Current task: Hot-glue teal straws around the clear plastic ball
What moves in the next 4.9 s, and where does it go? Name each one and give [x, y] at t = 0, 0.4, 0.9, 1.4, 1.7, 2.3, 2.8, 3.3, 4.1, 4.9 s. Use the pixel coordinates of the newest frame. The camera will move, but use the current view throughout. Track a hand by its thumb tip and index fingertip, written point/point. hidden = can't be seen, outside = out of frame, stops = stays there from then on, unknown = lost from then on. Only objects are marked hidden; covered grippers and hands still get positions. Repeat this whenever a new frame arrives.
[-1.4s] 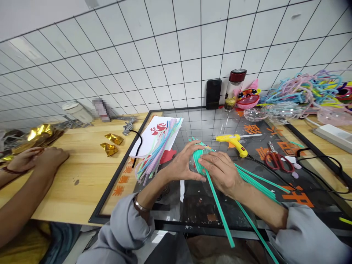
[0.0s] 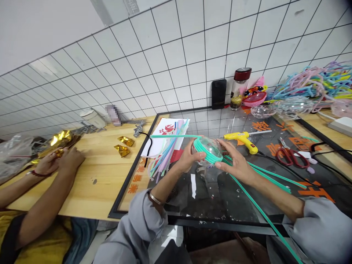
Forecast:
clear plastic ball wrapped with teal straws: [208, 151] [209, 152] [212, 156] [214, 157] [213, 158] stops
left hand: [207, 155]/[203, 139] [211, 159]/[205, 140] [215, 168]/[209, 142] [216, 174]/[214, 145] [216, 174]/[214, 146] [215, 176]/[217, 149] [215, 176]/[217, 149] [215, 176]/[212, 143] [216, 178]/[215, 145] [216, 178]/[216, 147]
right hand: [214, 163]/[214, 140] [214, 162]/[214, 141] [215, 162]/[215, 141] [213, 167]/[213, 144] [212, 167]/[212, 143] [211, 167]/[211, 143] [210, 169]/[212, 144] [209, 168]/[214, 144] [209, 168]/[213, 147] [209, 170]/[212, 146]

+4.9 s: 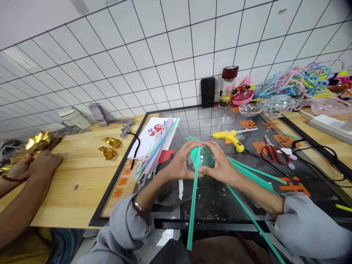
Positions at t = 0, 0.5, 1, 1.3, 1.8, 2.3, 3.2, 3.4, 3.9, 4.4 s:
clear plastic ball wrapped with teal straws: [201, 160] [202, 161] [202, 160] [199, 158] [196, 154] [196, 155] [196, 156] stops
yellow hot glue gun: [230, 137] [230, 137] [230, 137] [230, 137] [230, 137] [228, 135] [230, 136] [229, 130] [221, 134] [221, 135]
left hand: [204, 177]/[204, 146] [204, 180]/[202, 146] [205, 176]/[201, 146] [203, 172]/[199, 144] [196, 159]/[195, 141] [198, 160]/[193, 142] [201, 163]/[196, 143] [202, 164]/[198, 145] [201, 166]/[198, 144] [201, 168]/[198, 145]
right hand: [196, 170]/[200, 146] [197, 167]/[199, 146] [197, 167]/[199, 145] [207, 157]/[206, 141] [214, 159]/[205, 150] [230, 134]/[231, 130] [227, 139]/[236, 139] [229, 137]/[236, 133] [222, 144]/[226, 136] [222, 146]/[225, 136]

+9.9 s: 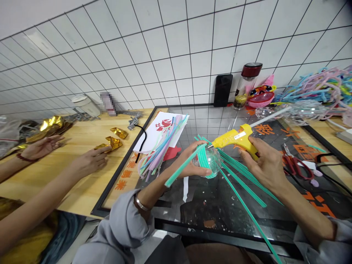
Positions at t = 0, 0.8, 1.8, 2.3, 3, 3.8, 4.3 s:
yellow hot glue gun: [237, 137] [238, 136] [242, 139] [241, 139] [245, 140] stops
right hand: [240, 150]/[241, 141] [238, 149]/[240, 146] [241, 144]/[246, 143] [240, 145]/[248, 141] [221, 161]/[220, 146] [221, 178]/[213, 169] [220, 172]/[211, 168]

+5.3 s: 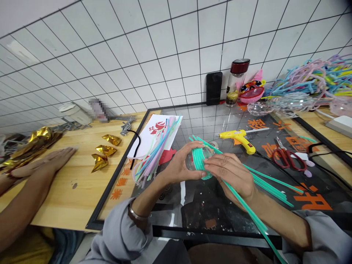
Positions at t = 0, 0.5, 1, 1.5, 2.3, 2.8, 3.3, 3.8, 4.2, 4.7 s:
left hand: [206, 176]/[205, 149] [207, 177]/[206, 149] [207, 176]/[206, 149] [206, 175]/[204, 149] [208, 186]/[206, 149] [207, 178]/[202, 147] [205, 177]/[202, 147] [207, 180]/[204, 149] stops
right hand: [212, 174]/[205, 170] [213, 175]/[204, 171] [211, 173]/[204, 169] [211, 173]/[204, 170] [212, 173]/[204, 169] [212, 173]/[203, 163] [215, 167]/[209, 165] [216, 165]/[206, 156] [210, 164]/[202, 152] [216, 156]/[210, 147]

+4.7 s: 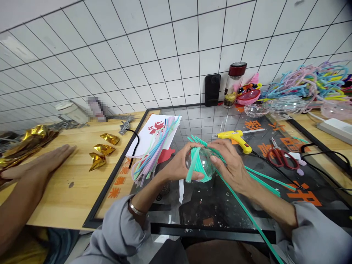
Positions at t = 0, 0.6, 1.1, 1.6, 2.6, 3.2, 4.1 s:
yellow hot glue gun: [235, 137] [233, 136] [237, 131] [228, 139] stops
left hand: [205, 180]/[202, 149] [202, 173]/[199, 146] stops
right hand: [214, 155]/[208, 146] [230, 141]/[240, 140] [235, 138]/[241, 137] [226, 147]/[236, 148] [224, 149]/[235, 152] [225, 148]/[237, 154] [226, 149]/[238, 154]

